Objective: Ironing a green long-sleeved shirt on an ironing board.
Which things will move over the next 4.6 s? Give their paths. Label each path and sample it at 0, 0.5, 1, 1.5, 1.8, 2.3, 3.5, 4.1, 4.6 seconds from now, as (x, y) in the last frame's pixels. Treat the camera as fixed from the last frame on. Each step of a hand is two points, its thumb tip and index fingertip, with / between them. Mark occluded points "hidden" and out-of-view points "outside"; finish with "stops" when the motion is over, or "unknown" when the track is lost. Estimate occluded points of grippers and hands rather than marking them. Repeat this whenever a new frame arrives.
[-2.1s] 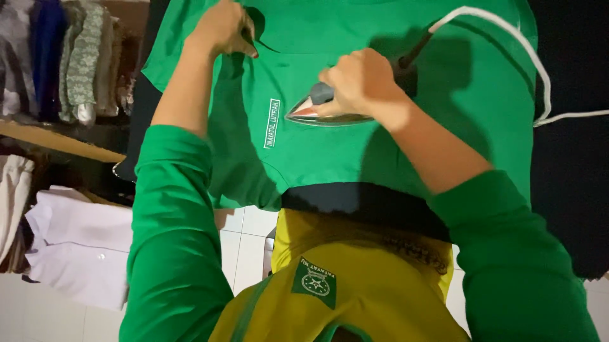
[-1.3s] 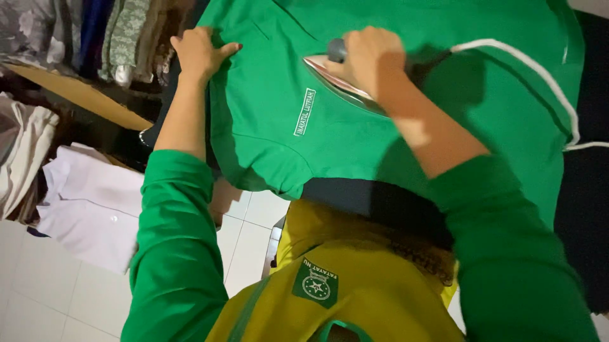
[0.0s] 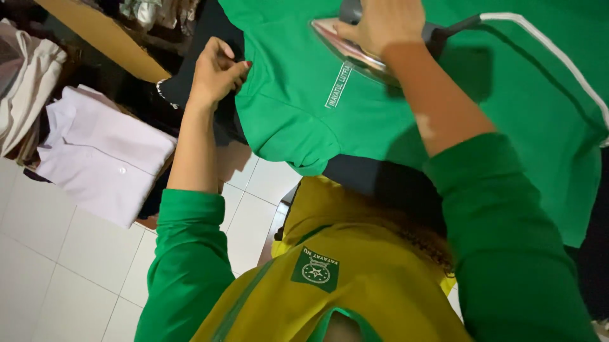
grey electric iron with white cord: (376, 43) (384, 49) (397, 46) (403, 55) (385, 111) (417, 74) (542, 64) (537, 108) (507, 78)
green long-sleeved shirt: (409, 81) (408, 81) (405, 87) (409, 72) (406, 70) (403, 69) (418, 69) (418, 69) (427, 64)
left hand: (247, 64)/(229, 56) (246, 81)/(246, 63) (244, 71)/(252, 54) (238, 69)/(242, 52) (236, 67)/(240, 50) (237, 67)/(238, 51) (248, 57)/(249, 42) (329, 55)/(330, 35) (450, 169)/(456, 164)
right hand: (332, 30)/(366, 8) (339, 34)/(374, 11) (353, 37)/(388, 13) (353, 56)/(388, 35) (337, 122)/(378, 100) (375, 77)/(400, 50) (520, 47)/(570, 31) (497, 90)/(538, 73) (465, 68)/(503, 51)

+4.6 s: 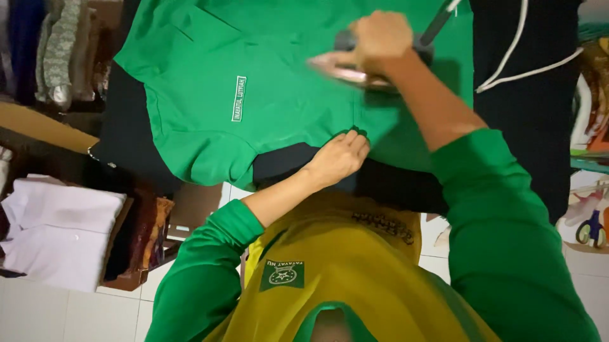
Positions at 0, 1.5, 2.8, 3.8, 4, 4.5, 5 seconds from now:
grey electric iron with white cord: (371, 64) (373, 141) (276, 127) (272, 113) (288, 140) (272, 71) (275, 172)
green long-sleeved shirt: (304, 71) (305, 97) (296, 90) (290, 96) (293, 93) (295, 88) (289, 101)
left hand: (355, 155)/(359, 149) (274, 168)/(276, 164) (294, 170)/(293, 164) (295, 170)/(293, 165) (274, 174)/(273, 174) (150, 146)/(126, 142) (146, 149)/(122, 142)
right hand: (333, 67)/(361, 43) (334, 155)/(363, 128) (238, 127)/(262, 103) (239, 99)/(259, 79) (252, 136)/(271, 116) (232, 61)/(254, 34) (244, 167)/(266, 149)

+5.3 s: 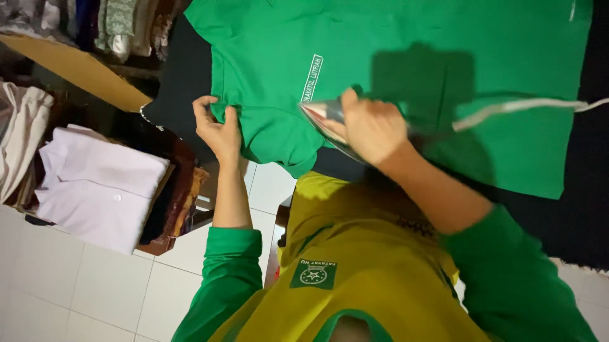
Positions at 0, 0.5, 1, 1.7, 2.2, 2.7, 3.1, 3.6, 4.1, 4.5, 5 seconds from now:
grey electric iron with white cord: (357, 128) (340, 73) (375, 69) (340, 67) (303, 67) (345, 72) (380, 34) (378, 49) (369, 97) (366, 100) (434, 180)
green long-sleeved shirt: (385, 76) (380, 75) (397, 65) (397, 61) (398, 59) (399, 70) stops
left hand: (228, 107)/(215, 101) (224, 100)/(217, 107) (230, 100)/(223, 101) (240, 86)/(237, 69) (224, 91)/(219, 85) (229, 69)/(228, 66) (287, 64)/(272, 37) (285, 61)/(269, 35) (280, 62)/(268, 37) (279, 57)/(270, 35) (300, 57)/(282, 42)
right hand: (325, 123)/(354, 107) (295, 63)/(324, 42) (343, 60)/(370, 41) (299, 81)/(323, 49) (260, 78)/(289, 51) (296, 72)/(332, 58) (334, 34)/(374, 9) (336, 48)/(364, 23) (329, 100)/(362, 72) (319, 75)/(353, 71) (400, 178)/(426, 163)

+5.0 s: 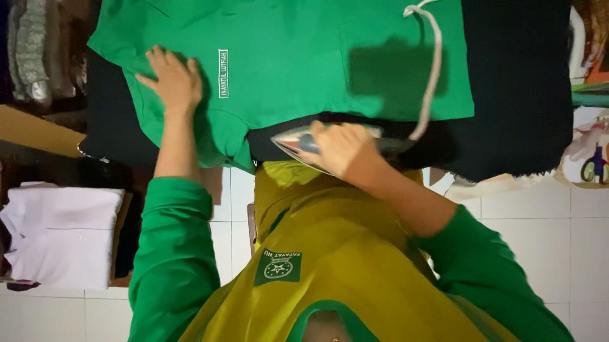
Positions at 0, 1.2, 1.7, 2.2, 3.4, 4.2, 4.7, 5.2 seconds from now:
grey electric iron with white cord: (333, 148) (338, 78) (357, 115) (326, 117) (418, 96) (383, 85) (330, 84) (325, 82)
green long-sleeved shirt: (290, 57) (297, 70) (291, 63) (298, 75) (297, 56) (298, 59) (298, 63) (294, 62)
left hand: (192, 60)/(170, 49) (260, 135)/(259, 135) (252, 136)/(251, 136) (255, 137)/(250, 138) (259, 134)/(255, 135) (259, 137)/(255, 136) (255, 135)/(251, 136) (252, 135)/(246, 136)
right hand: (300, 155)/(322, 134) (301, 85)/(325, 55) (323, 127)/(348, 104) (281, 119)/(316, 97) (380, 89)/(413, 74) (340, 83)/(376, 62) (292, 90)/(320, 66) (286, 89)/(315, 63)

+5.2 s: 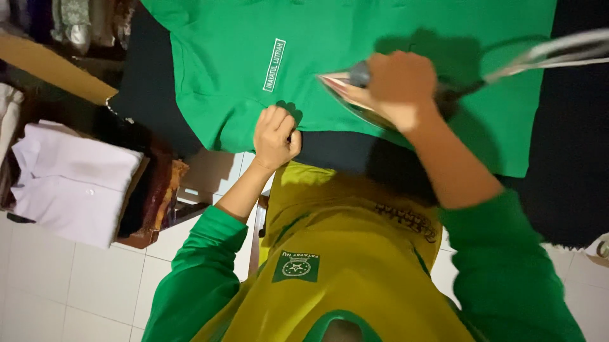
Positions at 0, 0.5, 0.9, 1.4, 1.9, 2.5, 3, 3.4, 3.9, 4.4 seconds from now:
grey electric iron with white cord: (383, 95) (436, 107) (346, 86) (386, 119) (360, 140) (529, 161) (501, 110) (557, 48) (522, 29) outside
green long-sleeved shirt: (347, 65) (345, 65) (342, 67) (342, 64) (366, 37) stops
left hand: (293, 129)/(289, 128) (290, 128)/(286, 127) (290, 125)/(284, 124) (289, 134)/(283, 132) (267, 35)/(266, 13) outside (436, 58)/(460, 29) (439, 46)/(461, 14) (359, 37)/outside outside
right hand: (342, 92)/(378, 73) (396, 95)/(431, 86) (310, 82)/(338, 64) (335, 117)/(371, 97) (314, 135)/(341, 125) (482, 145)/(523, 145) (459, 106)/(502, 96) (538, 8)/(573, 10) (478, 32)/(512, 14) (367, 1)/outside

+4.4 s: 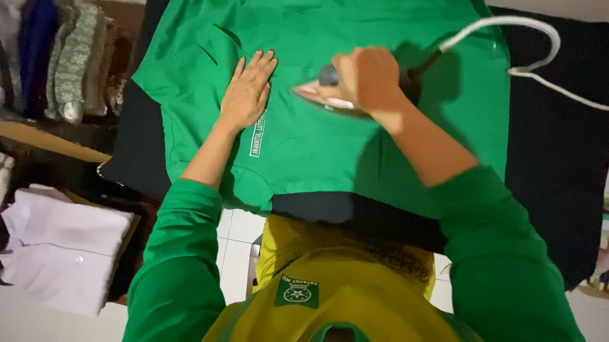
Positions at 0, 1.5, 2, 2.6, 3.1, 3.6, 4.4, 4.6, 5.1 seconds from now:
grey electric iron with white cord: (357, 91) (547, 115) (554, 125) (554, 125) (554, 125) (554, 125) (470, 176) (472, 119) (463, 198)
green long-sleeved shirt: (328, 100) (328, 100) (338, 107) (327, 124) (326, 121) (326, 121) (322, 126) (321, 129) (314, 129)
left hand: (267, 85)/(273, 58) (251, 137)/(242, 106) (195, 140)/(193, 126) (170, 166)/(172, 148) (261, 148)/(263, 136) (403, 151)/(412, 128) (383, 245)/(393, 239) (380, 250)/(391, 244) (309, 145)/(304, 139)
right hand: (315, 94)/(344, 69) (535, 83)/(584, 82) (484, 180)/(514, 176) (471, 217)/(485, 204) (427, 158)/(444, 131) (507, 77)/(530, 71) (438, 174)/(470, 162) (442, 104)/(477, 99) (429, 201)/(457, 184)

